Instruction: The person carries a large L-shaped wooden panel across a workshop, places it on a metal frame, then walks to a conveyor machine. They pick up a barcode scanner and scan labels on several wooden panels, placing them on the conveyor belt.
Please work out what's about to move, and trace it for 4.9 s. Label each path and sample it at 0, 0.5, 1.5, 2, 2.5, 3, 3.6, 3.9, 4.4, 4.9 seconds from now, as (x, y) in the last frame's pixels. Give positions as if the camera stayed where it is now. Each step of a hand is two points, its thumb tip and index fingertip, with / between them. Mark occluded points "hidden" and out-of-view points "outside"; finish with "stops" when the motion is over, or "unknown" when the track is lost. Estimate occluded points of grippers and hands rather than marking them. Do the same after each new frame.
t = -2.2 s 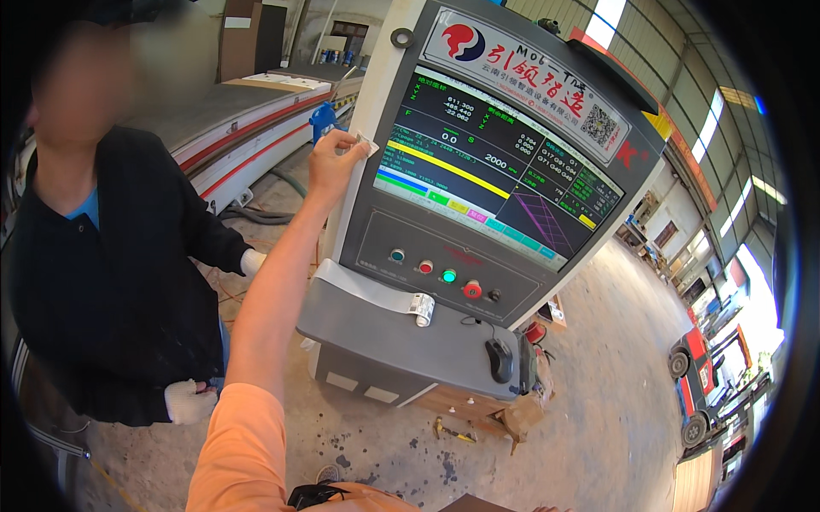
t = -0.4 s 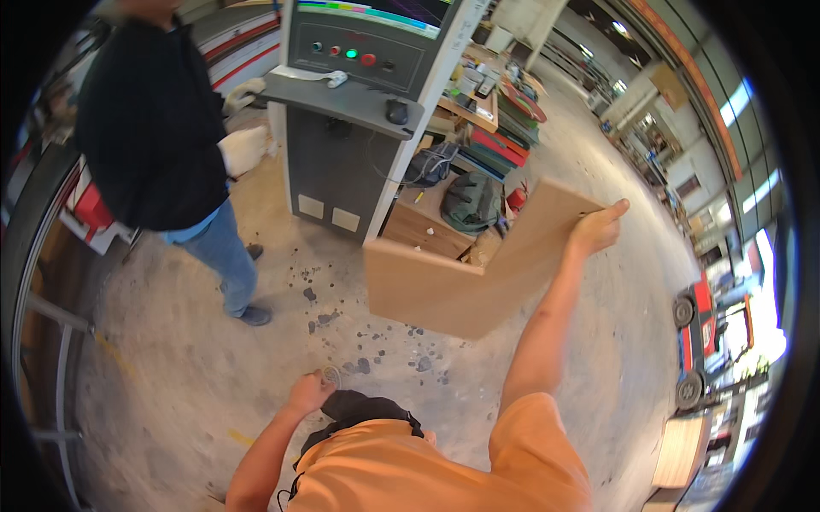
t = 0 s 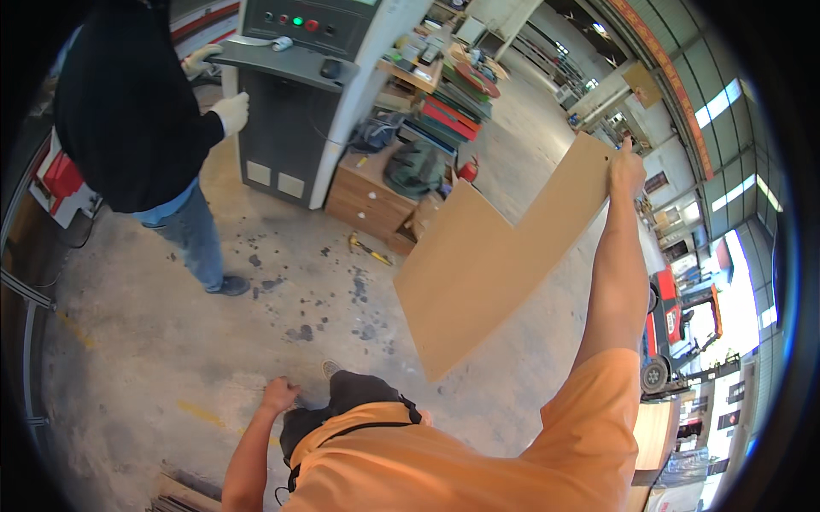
L-shaped wooden panel: (493, 271) (578, 289) (562, 348) (544, 478) outside outside outside outside hidden hidden
left hand: (301, 386)/(291, 388) (486, 395)/(483, 394) (445, 396)/(431, 396) (455, 505)/(461, 493) outside/(499, 511) outside outside outside outside unknown
right hand: (628, 141)/(629, 162) (708, 208)/(708, 223) (666, 281)/(644, 282) (662, 480)/(636, 487) outside outside outside outside unknown

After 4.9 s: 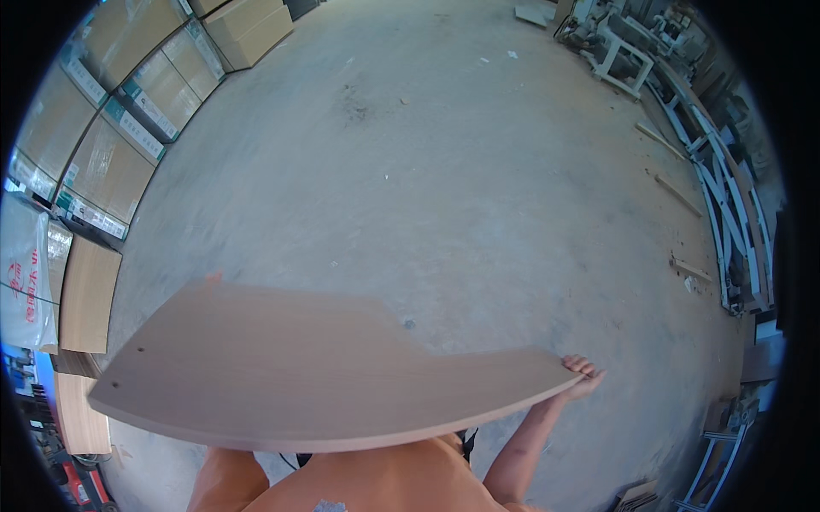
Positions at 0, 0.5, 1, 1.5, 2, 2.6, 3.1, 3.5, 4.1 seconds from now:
L-shaped wooden panel: (307, 371) (433, 140) (467, 39) (474, 13) outside outside outside outside outside
left hand: (174, 309)/(190, 287) (269, 104)/(263, 120) (349, 24)/(341, 35) outside/(400, 1) outside outside outside outside outside
right hand: (604, 368)/(585, 372) (619, 205)/(606, 200) (594, 85)/(586, 73) (567, 57)/(563, 53) (540, 25)/(537, 24) outside outside stops

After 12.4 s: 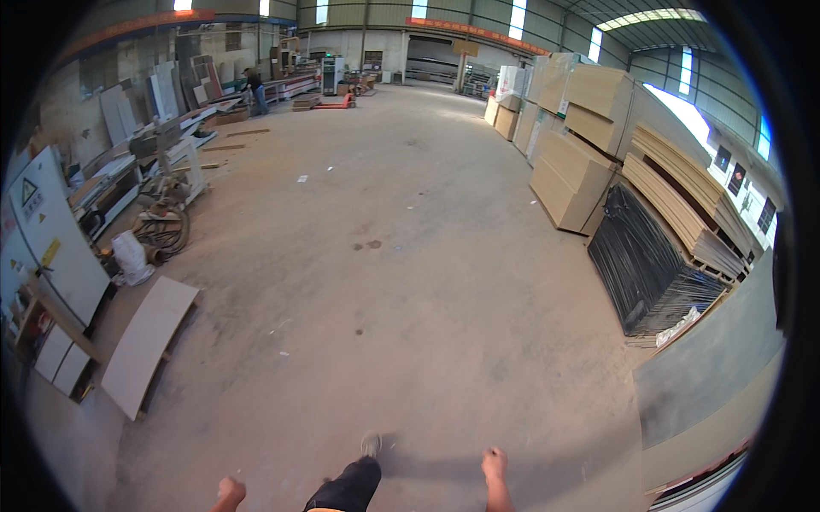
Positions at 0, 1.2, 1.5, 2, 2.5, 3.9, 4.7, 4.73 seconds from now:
left hand: (244, 481)/(241, 485) (489, 183)/(489, 182) (485, 174)/(485, 177) (477, 150)/(475, 154) (477, 135)/(476, 137) (459, 113)/(456, 114) (455, 98)/(453, 99) (455, 98)/(453, 98)
right hand: (485, 456)/(482, 459) (464, 202)/(465, 208) (460, 201)/(462, 205) (460, 165)/(460, 167) (467, 150)/(466, 151) (475, 144)/(476, 145) (461, 118)/(462, 120) (463, 120)/(463, 120)

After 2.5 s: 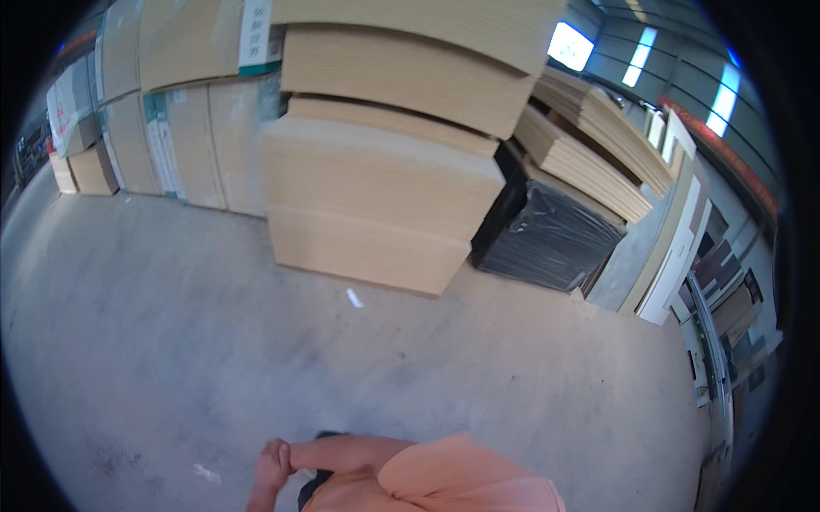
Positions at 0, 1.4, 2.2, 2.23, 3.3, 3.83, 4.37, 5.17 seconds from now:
left hand: (285, 448)/(281, 449) (47, 297)/(47, 304) (18, 252)/(17, 257) (17, 250)/(17, 255) (19, 213)/(18, 215) (24, 195)/(24, 196) (23, 182)/(22, 185) (25, 179)/(25, 181)
right hand: (294, 468)/(294, 469) (125, 311)/(129, 310) (49, 265)/(51, 265) (52, 264)/(53, 265) (45, 226)/(47, 227) (46, 210)/(47, 211) (41, 195)/(43, 195) (59, 152)/(62, 149)

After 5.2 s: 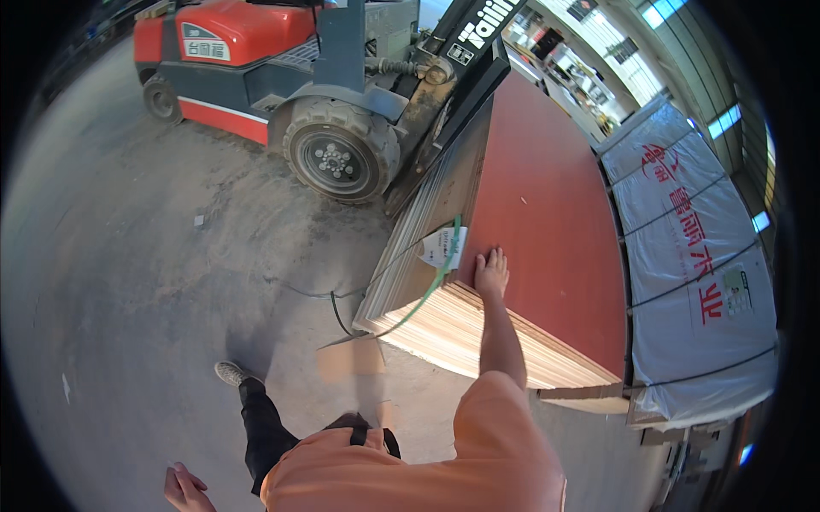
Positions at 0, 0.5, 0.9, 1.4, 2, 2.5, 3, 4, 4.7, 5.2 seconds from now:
left hand: (170, 462)/(190, 486) (70, 212)/(67, 229) (59, 150)/(57, 162) (59, 108)/(58, 113) (63, 76)/(61, 82) (89, 45)/(86, 50) (120, 22)/(121, 21) outside outside outside
right hand: (480, 256)/(497, 250) (336, 338)/(350, 343) (125, 125)/(129, 125) (132, 132)/(139, 135) (102, 72)/(104, 75) (124, 70)/(125, 72) (141, 54)/(142, 57) (189, 29)/(190, 30) (228, 5)/(227, 7) outside

